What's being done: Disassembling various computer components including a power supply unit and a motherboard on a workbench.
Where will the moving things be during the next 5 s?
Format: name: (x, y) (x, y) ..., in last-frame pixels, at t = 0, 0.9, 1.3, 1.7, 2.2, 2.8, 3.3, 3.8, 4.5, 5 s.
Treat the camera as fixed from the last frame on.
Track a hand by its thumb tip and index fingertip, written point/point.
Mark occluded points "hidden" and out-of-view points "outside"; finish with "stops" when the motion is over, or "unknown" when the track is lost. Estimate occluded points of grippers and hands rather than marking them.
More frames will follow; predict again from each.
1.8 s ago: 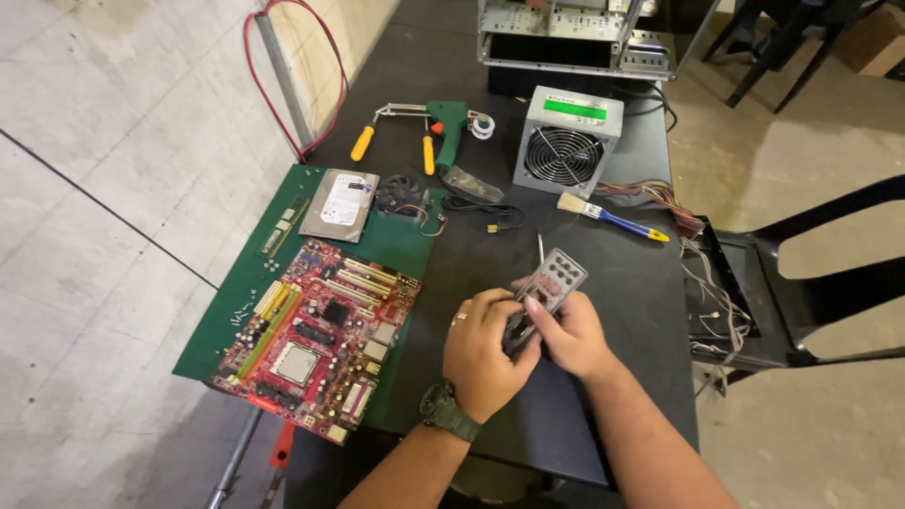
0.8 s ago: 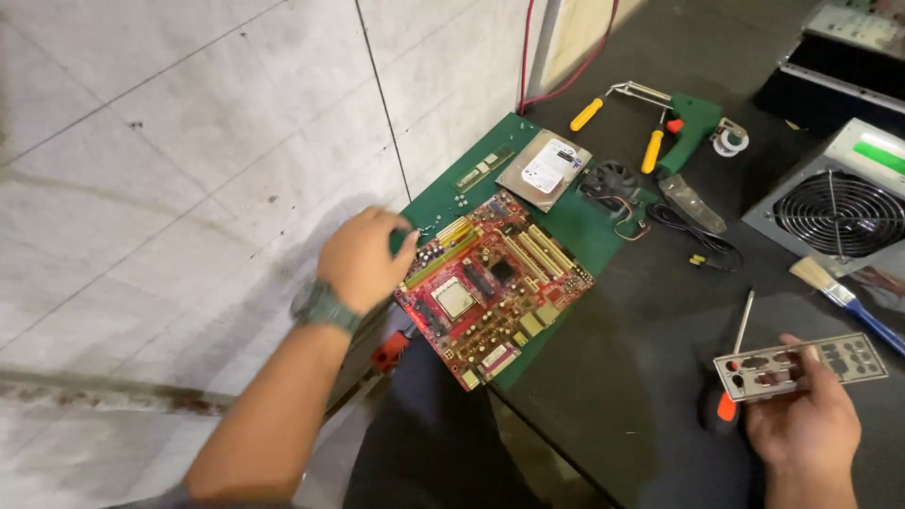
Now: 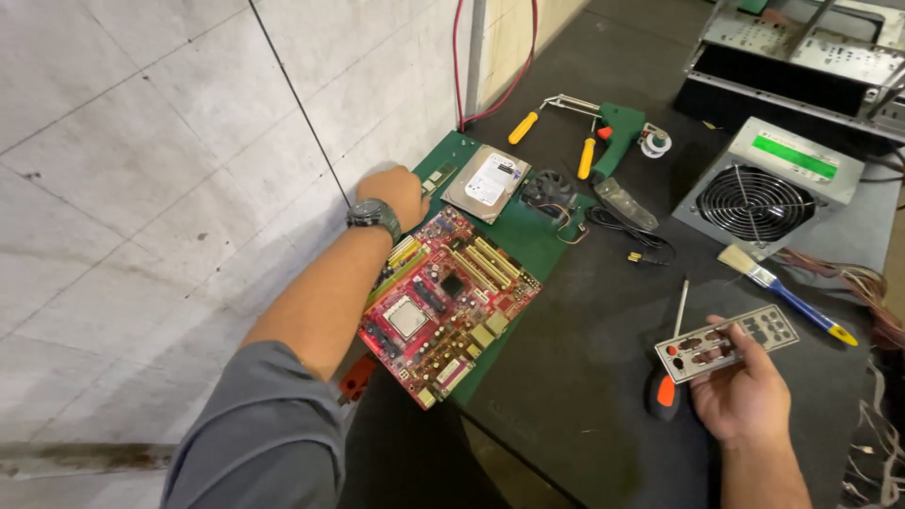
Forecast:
silver metal I/O shield plate: (725, 344) (720, 343) (710, 340) (707, 339) (694, 361) (492, 156) (499, 179) stops
left hand: (431, 196)/(404, 208) (506, 205)/(469, 167) (506, 212)/(478, 151) (514, 209)/(487, 158) (651, 403)/(660, 339) (496, 192)/(465, 170) (487, 152)/(468, 164) (662, 77)/(640, 93) (858, 378)/(877, 328) outside
right hand: (737, 331)/(714, 323) (731, 331)/(703, 317) (723, 327)/(701, 317) (731, 320)/(703, 312) (698, 348)/(683, 348) (735, 332)/(711, 329) (743, 327)/(722, 344) (726, 321)/(707, 356) (852, 378)/(880, 346) outside

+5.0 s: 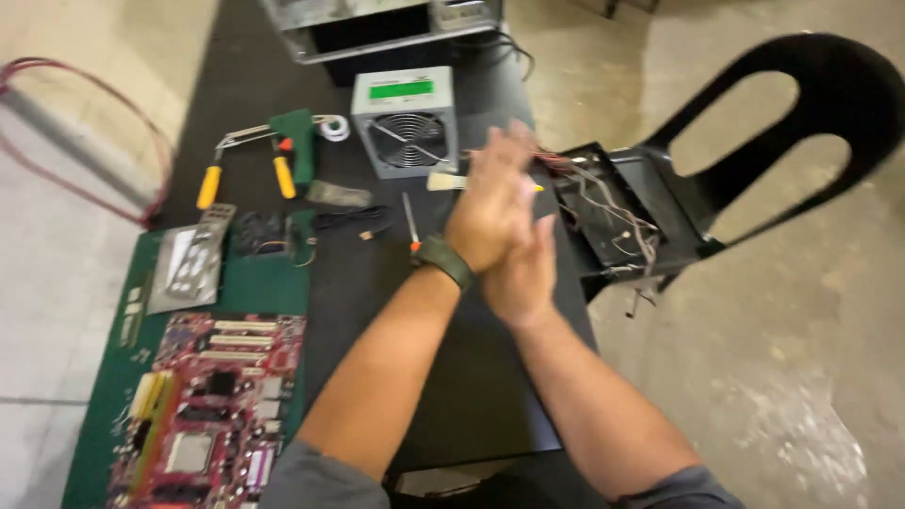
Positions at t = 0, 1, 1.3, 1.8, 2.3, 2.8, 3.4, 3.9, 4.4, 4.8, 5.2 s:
small black cooling fan with wires: (262, 235) (262, 235) (262, 235) (259, 231) (257, 228) (394, 378) (437, 371) (435, 370) (442, 373) (447, 379) (439, 383)
orange and black screwdriver: (413, 238) (413, 238) (413, 238) (413, 238) (413, 238) (418, 258) (537, 232) (560, 326) (561, 329) (559, 336) (500, 343)
left hand: (535, 192)/(532, 147) (388, 119)/(389, 99) (421, 137)/(405, 104) (266, 229)/(258, 226) (270, 260)/(244, 211) (409, 405)/(364, 340) (451, 394)/(422, 343) (448, 398)/(423, 340) (455, 402)/(433, 332) (459, 413)/(439, 340) (457, 410)/(443, 344)
right hand: (557, 212)/(516, 178) (465, 221)/(455, 224) (473, 218)/(463, 221) (465, 221)/(457, 226) (458, 231)/(449, 237) (424, 306)/(413, 270) (611, 230)/(574, 227) (612, 326)/(598, 323) (628, 321)/(616, 309) (619, 313)/(637, 290) (539, 313)/(563, 287)

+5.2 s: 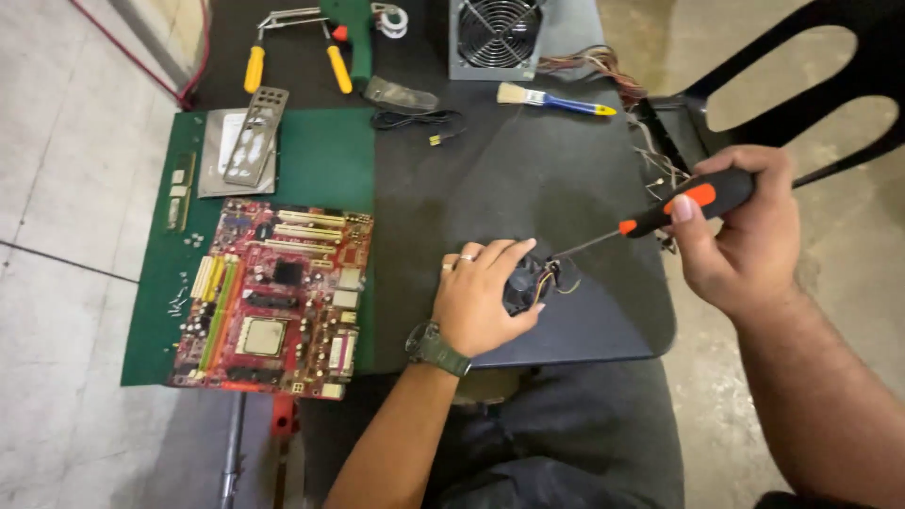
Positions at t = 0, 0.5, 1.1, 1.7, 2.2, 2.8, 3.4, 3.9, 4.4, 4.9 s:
orange and black screwdriver: (633, 226) (580, 207) (537, 206) (534, 209) (531, 211) (547, 210) (530, 214) (542, 204) (528, 217) (561, 211)
right hand: (686, 195)/(716, 169) (621, 179)/(654, 139) (546, 176)/(617, 160) (573, 188)/(565, 165) (590, 206)/(553, 143) (575, 178)/(584, 145) (604, 186)/(565, 121) (584, 150)/(572, 107) (597, 203)/(559, 139) (580, 170)/(599, 150)

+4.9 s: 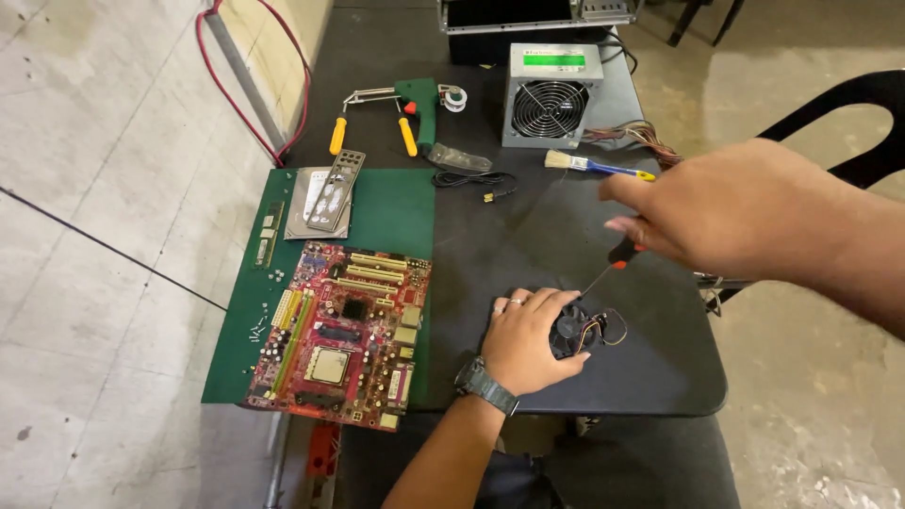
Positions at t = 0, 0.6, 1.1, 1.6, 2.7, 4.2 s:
orange and black screwdriver: (621, 256) (621, 260) (622, 259) (624, 252) (643, 249) (635, 257)
left hand: (585, 358)/(576, 294) (585, 357)/(577, 294) (583, 357)/(576, 295) (584, 358)/(578, 297) (581, 321)/(581, 297) (584, 322)/(583, 298)
right hand: (628, 227)/(644, 210) (608, 246)/(620, 204) (619, 246)/(650, 235) (675, 254)/(635, 243) (695, 252)/(660, 235) (679, 261)/(646, 243)

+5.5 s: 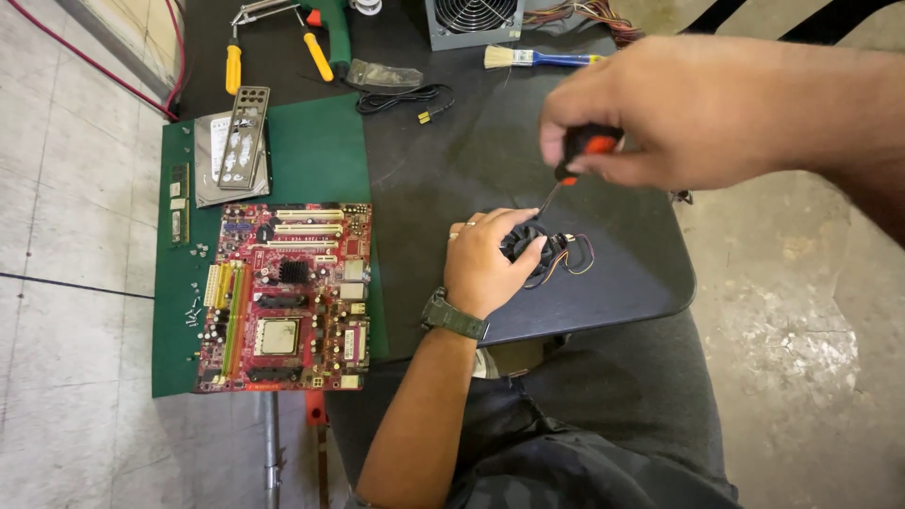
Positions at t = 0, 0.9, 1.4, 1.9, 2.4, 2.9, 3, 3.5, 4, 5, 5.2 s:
orange and black screwdriver: (567, 173) (575, 167) (577, 164) (588, 160) (594, 150) (584, 149) (581, 149) (573, 154) (576, 188) (578, 184) (573, 152)
right hand: (590, 165)/(566, 168) (605, 160)/(591, 163) (579, 153)/(587, 127) (574, 146)/(597, 101) (612, 137)/(579, 133) (618, 145)/(582, 134) (619, 147)/(584, 133) (603, 154)/(574, 136) (559, 144)/(601, 122) (539, 146)/(555, 112) (569, 164)/(551, 119)

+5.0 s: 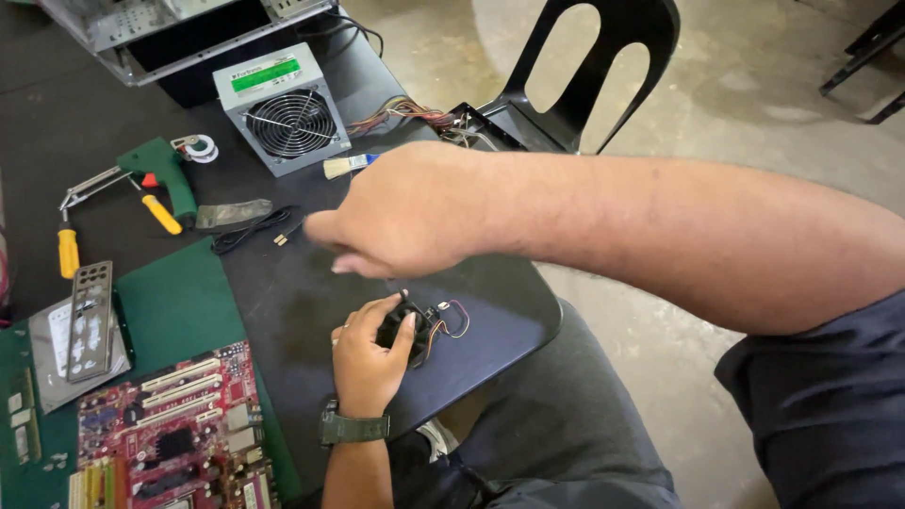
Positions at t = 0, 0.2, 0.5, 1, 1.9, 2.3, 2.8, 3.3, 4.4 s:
orange and black screwdriver: (390, 283) (371, 262) (379, 265) (371, 258) (377, 258) stops
right hand: (338, 267)/(350, 230) (369, 274)/(343, 241) (372, 266)/(366, 242) (390, 240)/(364, 243) (398, 233)/(374, 242) (392, 242)/(377, 242) (392, 246)/(382, 240) (394, 241)/(380, 231) (389, 254)/(384, 239)

